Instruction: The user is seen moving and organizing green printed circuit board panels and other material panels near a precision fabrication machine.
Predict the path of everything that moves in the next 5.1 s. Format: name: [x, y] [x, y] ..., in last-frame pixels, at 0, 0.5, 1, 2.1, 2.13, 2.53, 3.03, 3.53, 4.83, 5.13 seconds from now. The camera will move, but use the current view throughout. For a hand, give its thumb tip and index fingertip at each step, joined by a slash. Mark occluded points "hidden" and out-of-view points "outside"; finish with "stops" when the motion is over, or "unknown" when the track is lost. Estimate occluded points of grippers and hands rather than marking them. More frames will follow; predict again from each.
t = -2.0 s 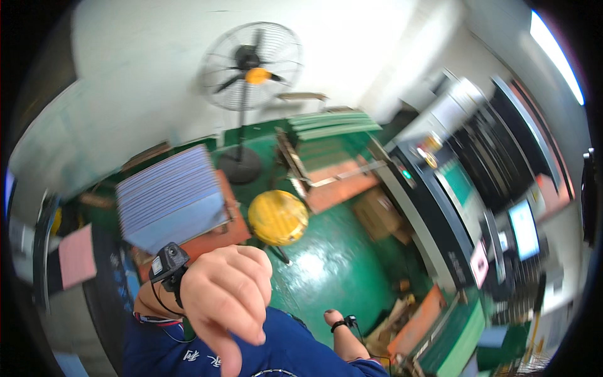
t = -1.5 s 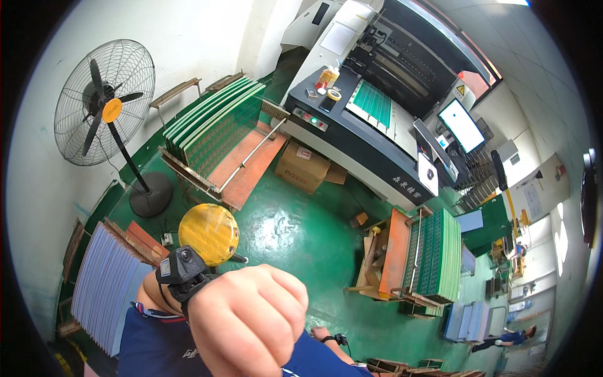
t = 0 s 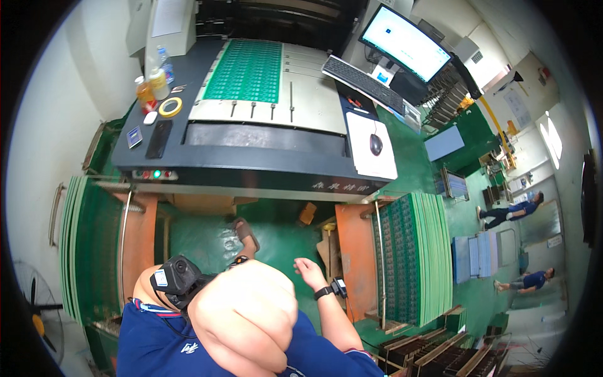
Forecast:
green circuit board panel: [246, 71] [246, 71] [246, 71] [280, 79] [284, 35] [273, 81] [253, 73] [247, 71] stops
left hand: outside/[277, 364] [204, 162]/[199, 167] [203, 163]/[200, 167] [235, 57]/[231, 53] [237, 45]/[233, 42] [227, 64]/[230, 69] [237, 117]/[233, 112] stops
right hand: [299, 261]/[297, 261] [304, 162]/[298, 165] [294, 103]/[295, 106] [357, 82]/[359, 66] [353, 85]/[362, 64] [311, 130]/[305, 132] [290, 105]/[287, 107] [277, 116]/[282, 111] [316, 160]/[316, 158] [316, 161]/[315, 158]

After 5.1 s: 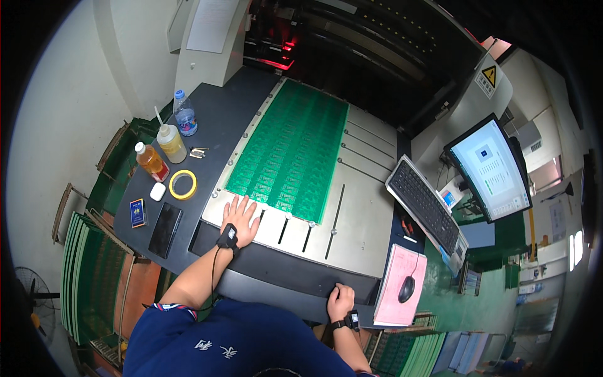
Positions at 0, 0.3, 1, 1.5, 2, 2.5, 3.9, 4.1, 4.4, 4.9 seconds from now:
right hand: [337, 290]/[338, 286] [337, 289]/[338, 286] [339, 288]/[338, 285] [337, 287]/[336, 285] [334, 284]/[334, 283] [330, 279]/[330, 277] [239, 328]/[237, 326] outside outside outside

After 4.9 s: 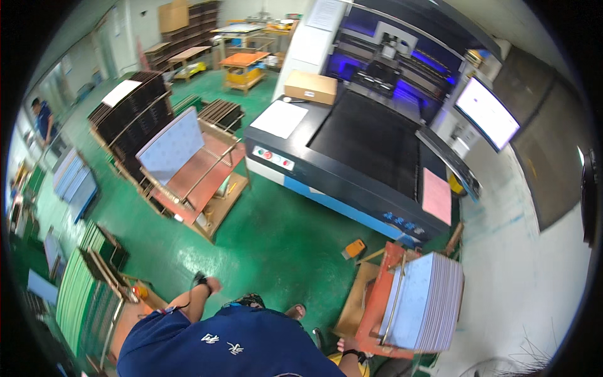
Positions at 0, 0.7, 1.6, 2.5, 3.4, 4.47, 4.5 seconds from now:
left hand: [219, 292]/[219, 291] [222, 297]/[219, 298] [272, 248]/[268, 251] [307, 160]/[300, 154] [311, 164]/[301, 151] stops
right hand: [347, 339]/[344, 340] [340, 335]/[337, 335] [358, 292]/[355, 292] [402, 211]/[402, 211] stops

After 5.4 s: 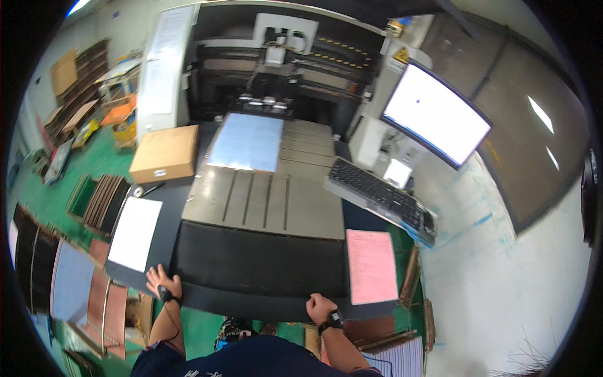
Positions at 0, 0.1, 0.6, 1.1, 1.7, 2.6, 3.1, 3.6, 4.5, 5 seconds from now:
blue film-coated copper panel: [248, 142] [248, 142] [248, 142] [248, 142] [248, 142] [248, 142] [248, 142] [248, 142] [231, 158] [231, 227]
left hand: [173, 280]/[157, 266] [171, 281]/[154, 268] [173, 280]/[156, 267] [172, 280]/[156, 267] [173, 281]/[156, 267] [173, 281]/[156, 268] [174, 281]/[157, 268] [177, 283]/[159, 272] [175, 273]/[164, 263] [204, 223]/[197, 211]
right hand: [312, 299]/[314, 296] [310, 300]/[311, 296] [309, 300]/[311, 296] [310, 299]/[312, 296] [309, 299]/[312, 296] [310, 300]/[312, 296] [313, 300]/[315, 296] [293, 241]/[291, 240] [274, 196]/[274, 190] [319, 266]/[312, 239]

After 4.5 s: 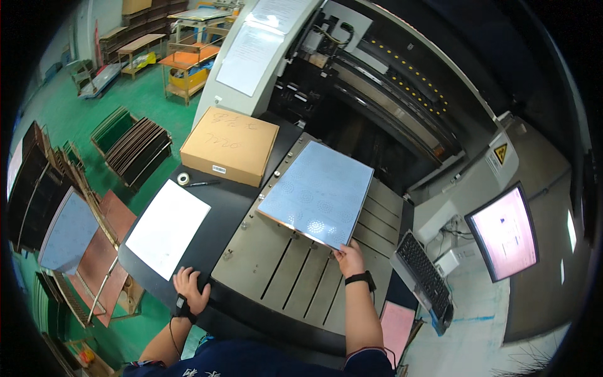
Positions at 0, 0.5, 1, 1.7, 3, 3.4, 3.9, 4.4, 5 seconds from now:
blue film-coated copper panel: [318, 193] outside [322, 302] [308, 189] [322, 203] [322, 203] [322, 203] [322, 203] hidden
left hand: [207, 287]/[198, 273] [266, 257]/[261, 239] [252, 253]/[253, 252] [220, 278]/[215, 266] [217, 279]/[213, 266] [209, 309]/[206, 294] outside outside outside
right hand: [342, 248]/[343, 240] [385, 367]/[384, 336] [340, 317]/[335, 312] [323, 252]/[330, 245] [310, 307]/[313, 297] [308, 338]/[314, 331] [313, 342]/[322, 331] [277, 352]/[279, 349] outside

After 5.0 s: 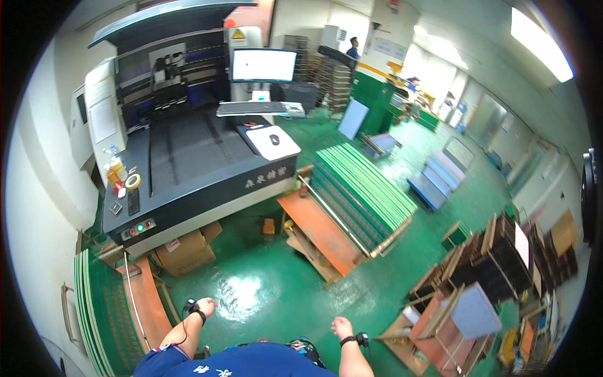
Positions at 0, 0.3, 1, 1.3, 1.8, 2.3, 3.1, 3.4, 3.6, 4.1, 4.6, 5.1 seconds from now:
left hand: [212, 306]/[216, 307] [205, 346]/[201, 345] [224, 255]/[229, 254] [181, 215]/[184, 212] [169, 197]/[169, 200] [167, 197]/[165, 204] [167, 198]/[166, 205] [172, 204]/[170, 206] [178, 210]/[172, 206] [184, 282]/[183, 284] [156, 318]/[155, 320] [107, 316]/[96, 315]
right hand: [335, 322]/[334, 320] [334, 341]/[335, 343] [271, 198]/[268, 197] [254, 175]/[253, 174] [251, 171]/[250, 172] [252, 172]/[251, 173] [248, 169]/[247, 170] [249, 172]/[248, 172] [250, 174]/[247, 171] [253, 171]/[250, 168] [251, 177]/[252, 172] [248, 243]/[247, 242]

